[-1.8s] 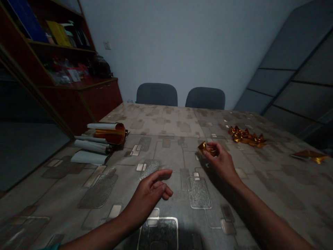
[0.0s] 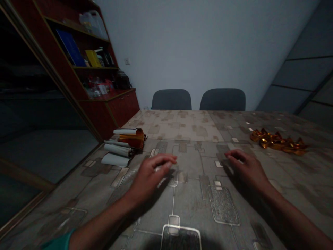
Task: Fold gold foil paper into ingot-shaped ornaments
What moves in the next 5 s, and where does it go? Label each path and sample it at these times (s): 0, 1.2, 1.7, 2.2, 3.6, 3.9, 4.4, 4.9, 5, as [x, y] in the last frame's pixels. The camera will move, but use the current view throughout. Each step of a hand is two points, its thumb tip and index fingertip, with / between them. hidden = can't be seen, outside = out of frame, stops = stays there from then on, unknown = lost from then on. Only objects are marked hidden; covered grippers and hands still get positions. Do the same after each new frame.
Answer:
gold foil sheet with white back: hidden [123, 140] [123, 139] [91, 131] [195, 195] [196, 191] [195, 192] stops
left hand: [171, 162]/[175, 163] [119, 138]/[117, 139] [115, 139]/[114, 139] [80, 126]/[78, 130] [181, 203]/[184, 207] [182, 198]/[182, 204] [181, 192]/[186, 183] [196, 249]/[201, 205] [195, 248]/[200, 204]
right hand: [229, 155]/[226, 156] [213, 174]/[211, 178] [212, 175]/[211, 179] [213, 173]/[209, 175] [226, 215]/[212, 208] [216, 202]/[211, 207] [209, 187]/[211, 197] [211, 190]/[214, 195] [211, 191]/[216, 196]

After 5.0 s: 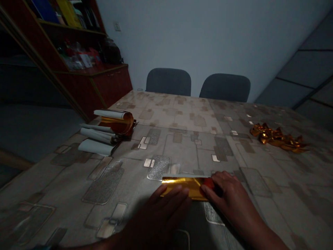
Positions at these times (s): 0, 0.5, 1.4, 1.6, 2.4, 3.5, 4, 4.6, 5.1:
left hand: [183, 245]/[192, 202] [180, 242]/[188, 198] [177, 243]/[189, 199] [178, 242]/[190, 199] [174, 242]/[190, 201] [159, 221]/[177, 192] [182, 245]/[189, 202] [169, 193]/[168, 196] [173, 182]/[173, 179]
right hand: [204, 185]/[208, 191] [202, 184]/[209, 190] [203, 185]/[211, 192] [205, 182]/[214, 190] [200, 212]/[187, 211] [211, 215]/[204, 220] [207, 216]/[196, 212] [215, 207]/[208, 215] [208, 195]/[206, 197]

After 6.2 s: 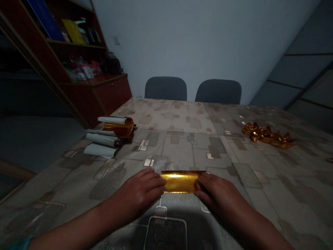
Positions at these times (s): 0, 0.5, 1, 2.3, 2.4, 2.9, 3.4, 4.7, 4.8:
gold foil sheet with white back: [182, 181] [181, 181] [185, 190] [186, 190] [186, 190] [186, 190] [185, 190] [183, 187] [183, 186]
left hand: [163, 192]/[170, 192] [172, 186]/[170, 192] [174, 192]/[174, 197] [179, 191]/[175, 189] [179, 190]/[175, 188] [179, 188]/[176, 187] [177, 188]/[175, 187] [179, 227]/[190, 195] [179, 229]/[190, 194]
right hand: [200, 190]/[199, 192] [185, 196]/[182, 190] [193, 187]/[189, 196] [191, 190]/[192, 200] [192, 189]/[193, 198] [191, 184]/[195, 200] [191, 186]/[194, 195] [190, 184]/[192, 190] [191, 183]/[192, 190]

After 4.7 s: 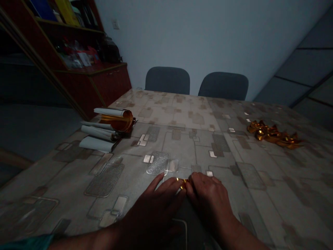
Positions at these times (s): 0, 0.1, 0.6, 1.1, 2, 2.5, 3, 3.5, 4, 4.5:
gold foil sheet with white back: [183, 185] [183, 184] [186, 188] [188, 190] [189, 188] [194, 188] [193, 197] [182, 193] [180, 190] [179, 197]
left hand: [178, 226]/[191, 195] [178, 227]/[190, 194] [177, 224]/[196, 204] [180, 228]/[193, 205] [177, 221]/[191, 201] [172, 208]/[187, 191] [177, 201]/[185, 189] [172, 182]/[179, 182] [173, 183]/[178, 181] [177, 190]/[180, 186]
right hand: [190, 182]/[192, 189] [191, 181]/[193, 189] [194, 185]/[193, 188] [194, 181]/[194, 180] [199, 196]/[190, 178] [198, 195]/[191, 175] [205, 184]/[197, 179] [196, 221]/[183, 213] [186, 204]/[182, 208] [186, 190]/[176, 178]

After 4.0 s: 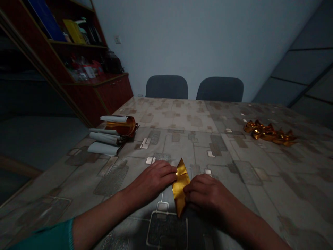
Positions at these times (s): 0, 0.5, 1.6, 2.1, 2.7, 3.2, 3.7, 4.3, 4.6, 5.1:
gold foil sheet with white back: [181, 187] [180, 194] [181, 195] [183, 183] [181, 177] [181, 182] stops
left hand: [174, 181]/[179, 180] [178, 188]/[180, 185] [172, 193]/[177, 191] [175, 204]/[178, 203] [170, 187]/[173, 193] [175, 210]/[173, 205] [166, 191]/[166, 197] [168, 193]/[165, 194] [169, 190]/[167, 192] [176, 220]/[182, 202]
right hand: [186, 201]/[184, 205] [186, 187]/[176, 177] [186, 193]/[179, 186] [193, 184]/[185, 178] [195, 197]/[182, 185] [191, 189]/[189, 191] [185, 188]/[188, 190] stops

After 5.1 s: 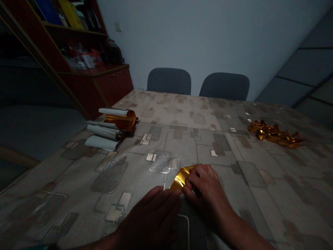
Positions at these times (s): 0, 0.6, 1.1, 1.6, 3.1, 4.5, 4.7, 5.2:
right hand: [187, 185]/[188, 190] [187, 185]/[188, 189] [188, 186]/[190, 188] [191, 185]/[190, 186] [193, 185]/[192, 168] [190, 173]/[186, 170] [190, 174]/[185, 173] [195, 176]/[189, 177]

